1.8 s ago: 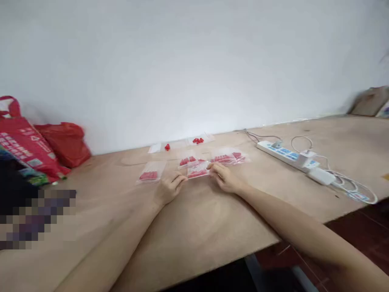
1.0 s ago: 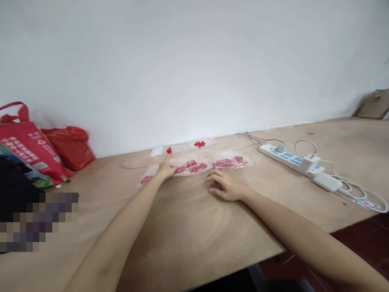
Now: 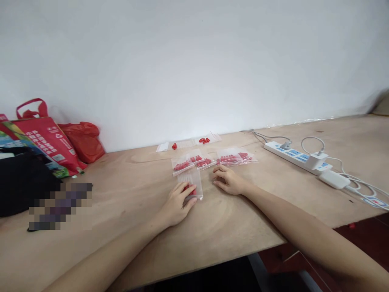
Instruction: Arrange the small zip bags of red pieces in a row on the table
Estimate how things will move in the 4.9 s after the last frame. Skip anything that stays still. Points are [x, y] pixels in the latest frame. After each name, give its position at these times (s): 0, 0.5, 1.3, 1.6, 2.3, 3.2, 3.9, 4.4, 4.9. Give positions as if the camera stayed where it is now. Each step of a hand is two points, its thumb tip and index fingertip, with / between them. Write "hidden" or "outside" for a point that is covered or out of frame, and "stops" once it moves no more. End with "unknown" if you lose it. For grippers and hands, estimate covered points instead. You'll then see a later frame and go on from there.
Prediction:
small zip bag of red pieces: [191, 186] [192, 180] [193, 178] [193, 178] [194, 175] [191, 177] [171, 182] [163, 171] [129, 180]
left hand: [195, 199]/[197, 187] [186, 193]/[191, 188] [185, 189]/[189, 187] [185, 189]/[188, 189] [199, 186]/[200, 186] [183, 187]/[182, 187] [167, 187]/[168, 180] [168, 170]/[166, 161] [205, 165]/[205, 161]
right hand: [216, 183]/[213, 181] [206, 189]/[203, 187] [208, 180]/[207, 184] [208, 180]/[210, 185] [203, 182]/[204, 185] [205, 181]/[204, 184] [215, 172]/[215, 170] [229, 164]/[223, 160] [232, 161]/[228, 163]

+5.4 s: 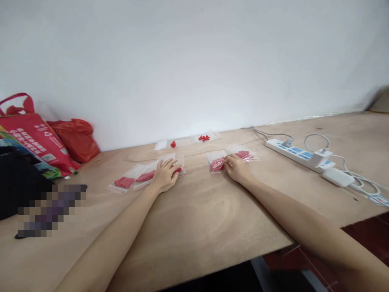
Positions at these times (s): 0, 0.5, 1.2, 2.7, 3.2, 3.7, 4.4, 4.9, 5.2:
small zip bag of red pieces: [177, 168] [167, 172] [172, 170] stops
small zip bag of red pieces: [217, 162] [224, 160] [204, 167] [201, 164] [199, 167] [200, 166] [198, 166] [191, 161] [191, 162]
small zip bag of red pieces: hidden hidden [226, 158] [226, 158] [226, 158] [226, 158] [223, 160] [217, 166] [212, 171]
left hand: [178, 172]/[182, 167] [187, 175]/[191, 171] [195, 177]/[198, 176] [207, 174]/[207, 173] [200, 175]/[200, 175] [192, 172]/[191, 172] [201, 180]/[204, 172] [203, 177]/[204, 168] [204, 176]/[204, 167]
right hand: [226, 162]/[223, 166] [233, 159]/[227, 155] [218, 172]/[212, 173] [211, 172]/[210, 173] [213, 171]/[211, 174] [216, 169]/[212, 170] [233, 164]/[226, 159] [222, 161]/[220, 162] [216, 168]/[215, 171]

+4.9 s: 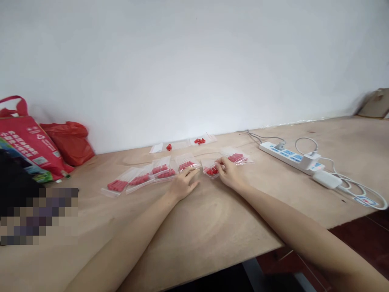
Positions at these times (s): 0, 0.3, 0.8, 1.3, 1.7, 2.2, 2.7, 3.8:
small zip bag of red pieces: [211, 170] [207, 175] [205, 175] [206, 174] [207, 172] [204, 169] [202, 170] [201, 172]
left hand: [198, 181]/[200, 171] [199, 180]/[200, 170] [194, 183]/[200, 178] [203, 189]/[205, 179] [197, 180]/[202, 177] [191, 176]/[195, 174] [196, 177]/[198, 178] [195, 179]/[199, 179]
right hand: [218, 164]/[215, 166] [212, 171]/[211, 174] [220, 184]/[208, 180] [215, 178]/[212, 180] [216, 176]/[212, 175] [219, 172]/[217, 175] [206, 177]/[203, 174] [205, 179]/[204, 180]

